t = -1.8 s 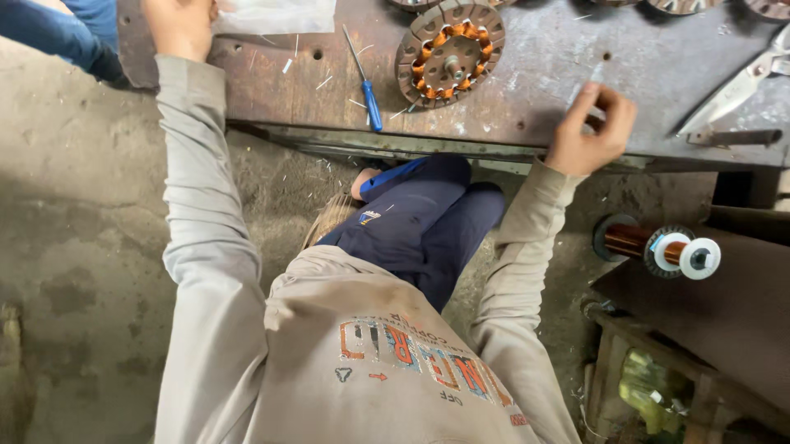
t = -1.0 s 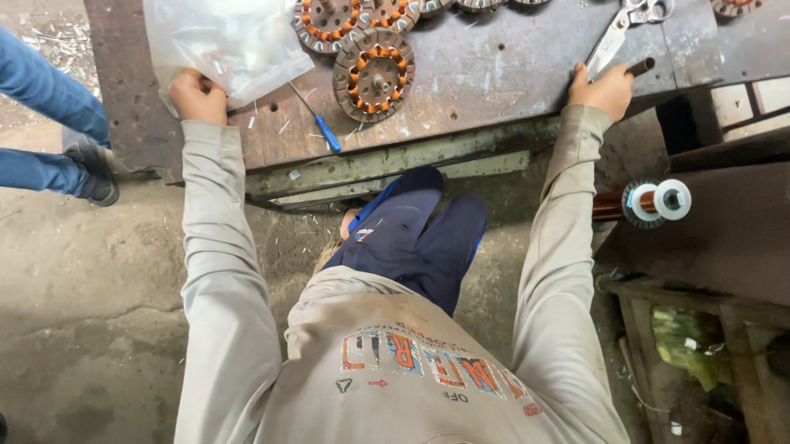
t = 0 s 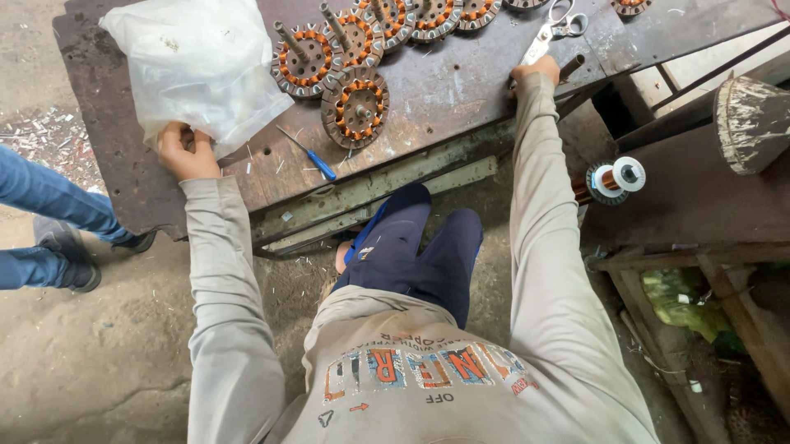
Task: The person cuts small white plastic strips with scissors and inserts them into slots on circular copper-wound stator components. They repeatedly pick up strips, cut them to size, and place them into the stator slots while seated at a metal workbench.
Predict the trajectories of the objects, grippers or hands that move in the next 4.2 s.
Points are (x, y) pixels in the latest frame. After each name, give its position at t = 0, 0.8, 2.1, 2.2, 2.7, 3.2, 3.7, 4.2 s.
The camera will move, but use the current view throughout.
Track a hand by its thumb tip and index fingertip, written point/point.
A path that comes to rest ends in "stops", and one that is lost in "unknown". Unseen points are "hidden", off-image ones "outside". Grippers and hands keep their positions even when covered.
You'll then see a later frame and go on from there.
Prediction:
large metal scissors: (547, 32) (544, 59) (422, 235) (425, 238) (388, 270) (342, 253) (258, 233) (284, 243)
translucent plastic bag: (197, 74) (149, 97) stops
left hand: (200, 126)/(188, 120) (322, 257)/(321, 256) (384, 186)/(380, 191) (379, 196)/(376, 201) (346, 227)/(345, 228) (342, 244)/(348, 251) (264, 217)/(279, 214) (238, 221)/(231, 208)
right hand: (509, 62)/(521, 65) (558, 26)/(543, 30) (430, 256)/(436, 267) (433, 256)/(438, 266) (406, 267)/(419, 267) (373, 237)/(388, 222) (304, 295)/(297, 262) (305, 288)/(312, 267)

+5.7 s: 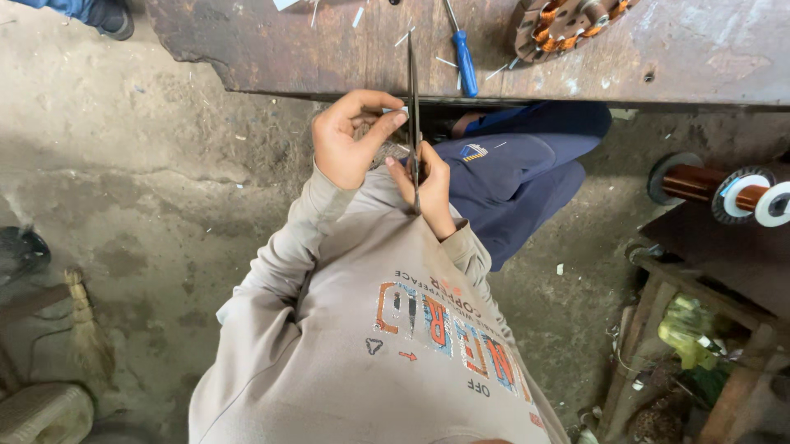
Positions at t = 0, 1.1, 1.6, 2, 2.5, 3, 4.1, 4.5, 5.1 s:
large metal scissors: (413, 130) (437, 132) (407, 152) (406, 150) (413, 161) (411, 159) (400, 144) (399, 147) (419, 176)
small white plastic strip: (397, 112) (319, 65) (350, 50) (376, 67) (406, 84) (396, 91) (385, 84) (381, 86) (306, 55)
left hand: (396, 119)/(393, 104) (324, 75)/(324, 57) (354, 61)/(350, 27) (368, 69)/(362, 45) (386, 87)/(393, 72) (387, 95)/(387, 75) (376, 94)/(376, 74) (374, 98)/(372, 80) (314, 67)/(303, 45)
right hand: (389, 160)/(409, 169) (406, 182)/(412, 180) (385, 203)/(395, 198) (377, 202)/(388, 199) (376, 201)/(396, 205) (379, 193)/(397, 204) (367, 175)/(388, 172) (383, 178)/(394, 177) (412, 214)/(443, 213)

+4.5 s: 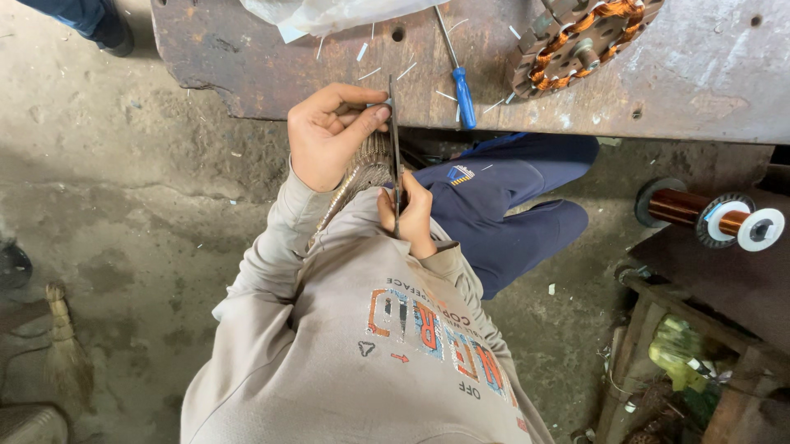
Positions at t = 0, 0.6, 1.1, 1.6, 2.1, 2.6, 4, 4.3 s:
large metal scissors: (396, 160) (416, 189) (438, 239) stops
copper-wound stator with shaft: (583, 42) (583, 42) (583, 42) (583, 42) (583, 42) (583, 42) (559, 2) (554, 3)
small white plastic strip: (386, 104) (315, 72) (480, 169) (486, 167) (479, 152) (490, 114) outside outside
left hand: (379, 115)/(378, 98) (323, 84)/(313, 62) (463, 176)/(469, 161) (471, 174)/(476, 164) (468, 160)/(455, 153) (482, 112)/(482, 99) (542, 2)/outside outside
right hand: (382, 191)/(393, 190) (410, 228)/(441, 227) (487, 209)/(496, 196) (494, 173)/(497, 165) (484, 161)/(487, 156) (498, 120)/(512, 100) outside outside

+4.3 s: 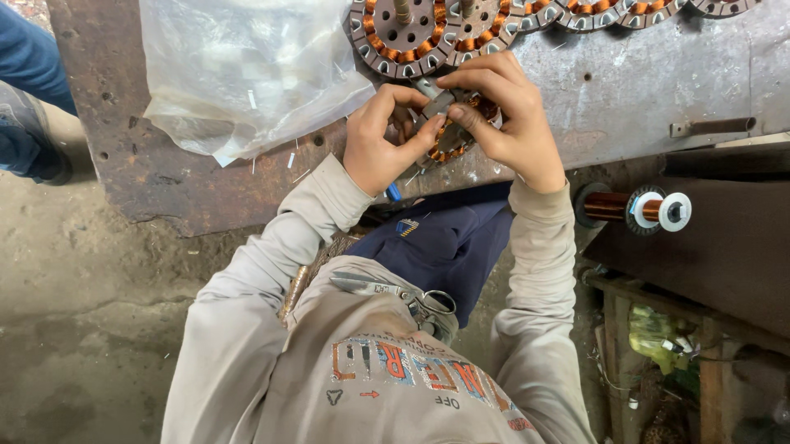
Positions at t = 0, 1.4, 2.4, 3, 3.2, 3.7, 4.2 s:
large metal scissors: (404, 295) (404, 295) (404, 295) (425, 298) (425, 297) (427, 263) (355, 210)
translucent plastic bag: (247, 72) (247, 72) hidden (276, 72) stops
copper-wound stator with shaft: (454, 118) (471, 161) (469, 138) (491, 154) stops
small white plastic strip: (444, 113) (466, 158) hidden hidden hidden hidden hidden
small white plastic strip: (223, 158) (223, 158) (223, 158) (223, 158) (282, 182) (312, 227) (325, 215)
left hand: (437, 125)/(419, 104) (451, 174)/(447, 141) unknown
right hand: (450, 115)/(446, 84) (468, 176)/(485, 158) (468, 132)/(473, 90) (445, 338)/(447, 313) (451, 338)/(450, 313) (418, 315)/(426, 306) (352, 266)/(359, 245)

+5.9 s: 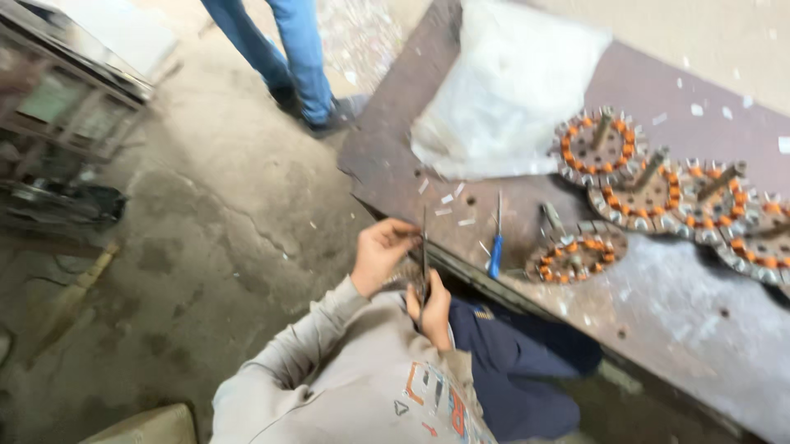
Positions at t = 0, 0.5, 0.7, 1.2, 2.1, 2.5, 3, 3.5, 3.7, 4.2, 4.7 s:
large metal scissors: (425, 261) (426, 255) (429, 259) (431, 268) (428, 282) (436, 294) (438, 266) (424, 270) (430, 278) (428, 275) (419, 266)
small white plastic strip: (417, 234) (418, 229) (420, 232) (413, 219) (426, 197) (408, 181) (431, 153) (427, 175) (440, 194) (434, 195) (427, 180)
left hand: (413, 240)/(414, 229) (416, 241)/(418, 231) (419, 242)/(419, 231) (410, 228)/(408, 224) (425, 212)/(426, 199) (408, 196)/(413, 182) (404, 180)/(401, 149) (407, 186)/(398, 156) (417, 203)/(411, 176) (421, 200)/(405, 176) (416, 186)/(406, 168)
right hand: (410, 283)/(417, 276) (411, 275)/(426, 281) (414, 273)/(431, 284) (414, 278)/(433, 288) (407, 299)/(421, 304) (416, 314)/(433, 317) (412, 302)/(426, 304) (393, 303)/(414, 309) (398, 295)/(416, 306) (394, 294)/(408, 294) (385, 289)/(396, 283)

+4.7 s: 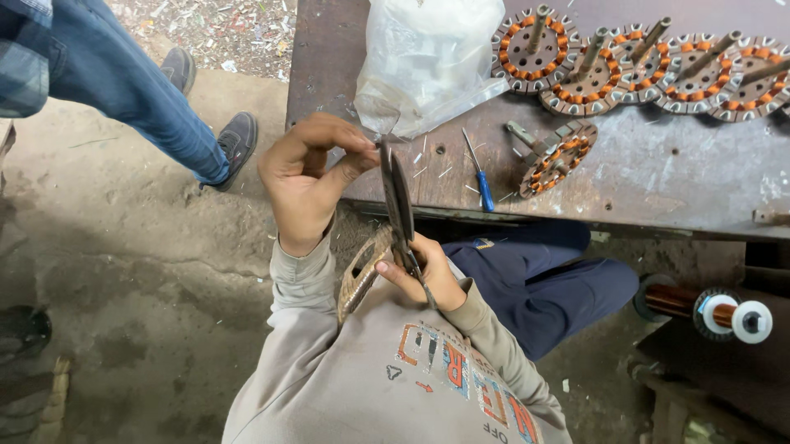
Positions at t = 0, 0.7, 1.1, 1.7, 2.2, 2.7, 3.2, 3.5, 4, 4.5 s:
large metal scissors: (402, 232) (368, 228) (363, 224) (384, 230) (375, 247) (374, 250) (372, 251) (390, 216) (398, 99) (378, 102)
small white plastic strip: (377, 146) (331, 128) (346, 131) (378, 149) (332, 156) (358, 176) (358, 184) (337, 155) (333, 153) (382, 180)
left hand: (374, 156)/(356, 141) (322, 130)/(319, 116) (345, 133)/(339, 111) (372, 150)/(366, 134) (335, 160)/(334, 141) (357, 180)/(357, 165) (355, 187)/(350, 168) (334, 163)/(325, 151) (328, 162)/(321, 147) (371, 189)/(372, 174)
right hand: (381, 267)/(388, 258) (343, 263)/(356, 253) (337, 256)/(350, 253) (360, 250)/(369, 255) (357, 276)/(366, 274) (357, 281)/(368, 279) (355, 278)/(371, 281) (365, 264)/(372, 263) (378, 135)/(375, 126) (393, 180)/(392, 169)

